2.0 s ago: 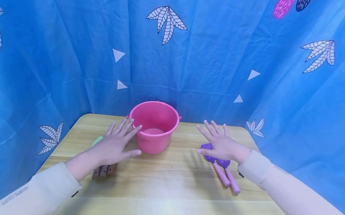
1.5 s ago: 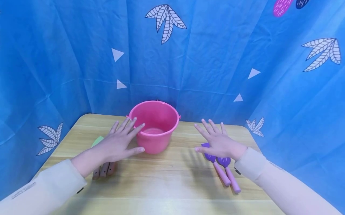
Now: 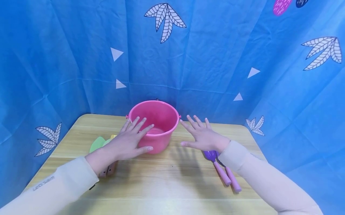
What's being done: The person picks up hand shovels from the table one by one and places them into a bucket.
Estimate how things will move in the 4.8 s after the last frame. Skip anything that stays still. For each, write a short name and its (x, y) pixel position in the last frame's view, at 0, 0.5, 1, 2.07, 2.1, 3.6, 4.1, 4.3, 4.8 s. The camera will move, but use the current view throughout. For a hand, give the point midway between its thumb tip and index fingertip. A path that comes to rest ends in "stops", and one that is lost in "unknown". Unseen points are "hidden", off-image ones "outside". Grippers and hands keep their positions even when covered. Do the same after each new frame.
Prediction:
pink plastic bucket: (154, 127) (154, 127) (154, 127) (154, 127) (154, 127) (155, 127) (157, 129) (158, 130) (159, 131)
right hand: (179, 132) (173, 133) (170, 134) (163, 132) (162, 132) (160, 138) (162, 141) (163, 142) (165, 144)

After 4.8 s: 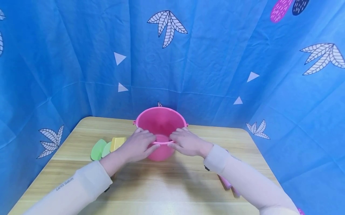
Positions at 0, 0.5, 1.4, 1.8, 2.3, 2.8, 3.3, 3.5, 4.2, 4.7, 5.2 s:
pink plastic bucket: (161, 134) (163, 136) (166, 141) (168, 142) (168, 143) stops
left hand: (157, 147) (159, 150) (161, 157) (163, 159) (163, 160) (164, 162) (164, 163) (164, 163) (164, 164) (162, 156) (148, 146)
right hand: (166, 146) (169, 150) (173, 157) (174, 159) (175, 160) (176, 162) stops

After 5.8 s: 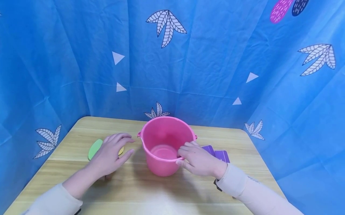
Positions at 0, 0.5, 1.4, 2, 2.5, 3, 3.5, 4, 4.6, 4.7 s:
yellow shovel with wooden handle: (118, 153) (118, 153) (114, 156) (115, 156) (115, 156) (117, 155) (116, 154) (120, 150) (122, 147) (123, 146)
left hand: (132, 147) (117, 154) (112, 167) (112, 173) (115, 173) (118, 171) (121, 165) (124, 155) (123, 150) (123, 148)

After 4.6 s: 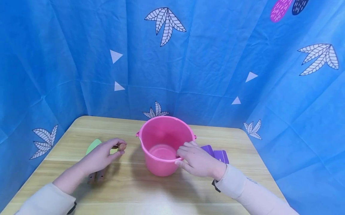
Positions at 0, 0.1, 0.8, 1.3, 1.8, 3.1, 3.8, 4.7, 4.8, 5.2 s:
yellow shovel with wooden handle: (120, 148) (121, 148) (126, 149) (127, 146) (125, 140) (130, 121) (145, 113) (158, 126) (159, 128) (161, 134)
left hand: (122, 150) (121, 148) (122, 139) (123, 135) (121, 128) (127, 103) (142, 95) (155, 111) (156, 113) (159, 122)

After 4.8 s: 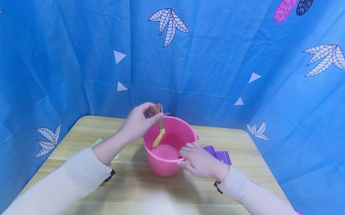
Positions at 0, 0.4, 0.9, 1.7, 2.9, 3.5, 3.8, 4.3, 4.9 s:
yellow shovel with wooden handle: (162, 128) (163, 135) (164, 139) (163, 141) (162, 148) (163, 153) (164, 155) (166, 157) (166, 157)
left hand: (159, 113) (161, 123) (163, 130) (162, 133) (163, 149) (163, 157) (163, 160) stops

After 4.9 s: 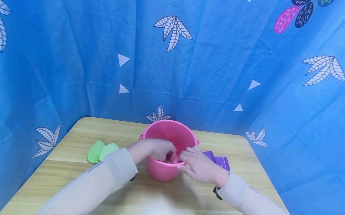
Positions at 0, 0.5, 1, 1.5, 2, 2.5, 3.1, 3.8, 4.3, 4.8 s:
left hand: (165, 164) (165, 164) (168, 159) (167, 151) (162, 144) (154, 142) (138, 145) (123, 155) (113, 164) (107, 169)

